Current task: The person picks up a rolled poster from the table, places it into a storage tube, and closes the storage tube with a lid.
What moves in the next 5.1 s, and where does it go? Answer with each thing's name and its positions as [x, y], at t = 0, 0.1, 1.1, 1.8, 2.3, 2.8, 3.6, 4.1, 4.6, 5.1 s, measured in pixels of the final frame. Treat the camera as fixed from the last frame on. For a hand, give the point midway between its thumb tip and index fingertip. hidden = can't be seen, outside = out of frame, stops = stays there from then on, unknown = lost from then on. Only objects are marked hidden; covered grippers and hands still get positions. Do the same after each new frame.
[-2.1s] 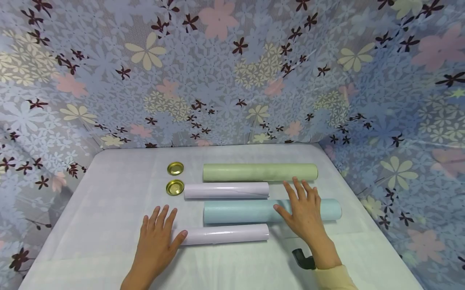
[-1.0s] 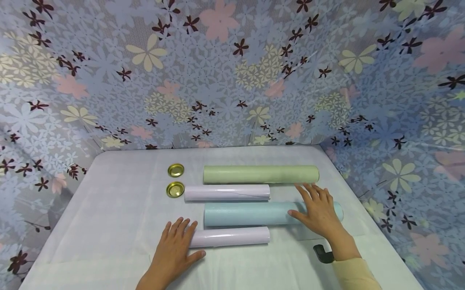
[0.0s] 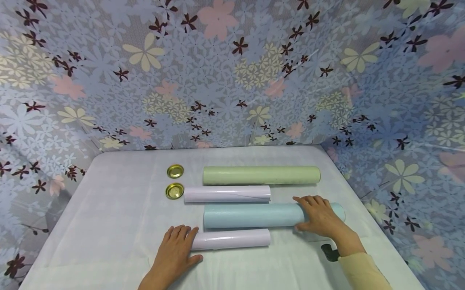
light blue storage tube: [273, 215] [273, 215] [273, 215] [273, 215] [273, 215] [273, 215] [275, 213] [276, 211] [277, 208] [279, 205]
left hand: [206, 242] [206, 241] [205, 242] [205, 243] [204, 244] [204, 244] [201, 244] [199, 245] [195, 244] [193, 243]
right hand: [299, 211] [299, 212] [299, 214] [300, 214] [300, 213] [300, 214] [301, 213] [303, 211] [304, 207] [306, 204]

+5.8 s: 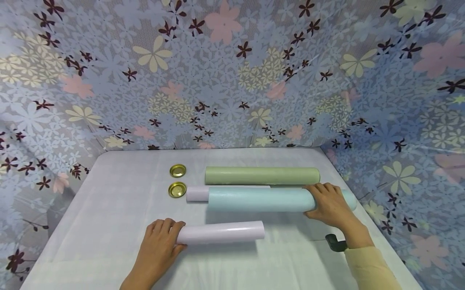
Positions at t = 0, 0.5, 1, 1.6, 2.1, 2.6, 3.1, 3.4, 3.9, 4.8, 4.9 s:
white rolled poster: [211, 234] [205, 230] [199, 228] [191, 227] [185, 227] [176, 227] [169, 225] [166, 224] [161, 221] [160, 213] [159, 213]
light blue storage tube: [282, 200] [285, 196] [287, 195] [289, 193] [291, 192] [292, 191] [294, 191] [295, 191] stops
left hand: [191, 236] [184, 232] [179, 231] [170, 230] [165, 231] [158, 230] [149, 228] [146, 227] [143, 225] [141, 217] [141, 216]
right hand: [309, 200] [311, 197] [313, 196] [315, 195] [317, 194] [318, 194] [320, 194] [321, 194] stops

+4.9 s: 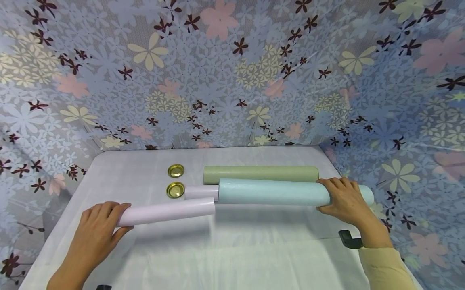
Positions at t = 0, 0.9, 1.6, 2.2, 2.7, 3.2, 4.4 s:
white rolled poster: [155, 213] [155, 207] [156, 204] [161, 204] [166, 203] [172, 202] [185, 202]
left hand: [137, 217] [140, 210] [141, 209] [144, 207] [147, 208] [153, 206] [166, 205]

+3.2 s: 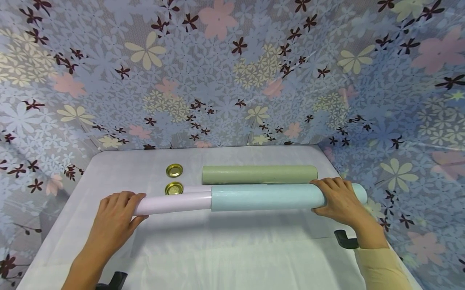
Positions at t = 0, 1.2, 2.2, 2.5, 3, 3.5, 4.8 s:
white rolled poster: [171, 203] [183, 202] [192, 201] stops
light blue storage tube: [288, 197] [286, 196] [284, 197] [283, 197] [282, 197] [280, 198] [278, 197]
left hand: [152, 207] [165, 205] [179, 203] [183, 203] [189, 203] [195, 203] [204, 203]

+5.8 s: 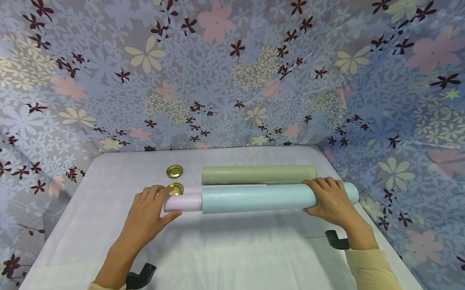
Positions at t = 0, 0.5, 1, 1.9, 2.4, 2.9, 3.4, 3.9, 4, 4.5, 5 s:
white rolled poster: [185, 203] [184, 201] [184, 202] [184, 203] [185, 203] [188, 203] [193, 204] [196, 204] [196, 204] hidden hidden
left hand: [184, 201] [171, 203] [172, 204] [173, 204] [176, 203] [186, 203] [196, 203] [201, 204] [203, 204] [206, 205] [207, 206]

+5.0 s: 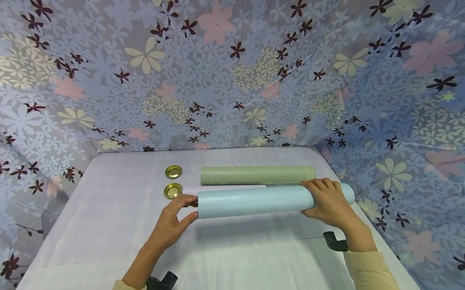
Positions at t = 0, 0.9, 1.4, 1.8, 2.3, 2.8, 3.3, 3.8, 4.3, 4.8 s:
left hand: [206, 207] [186, 189] [182, 185] [182, 185] [182, 187] [183, 188] [182, 189] [182, 190] [181, 189] [178, 189]

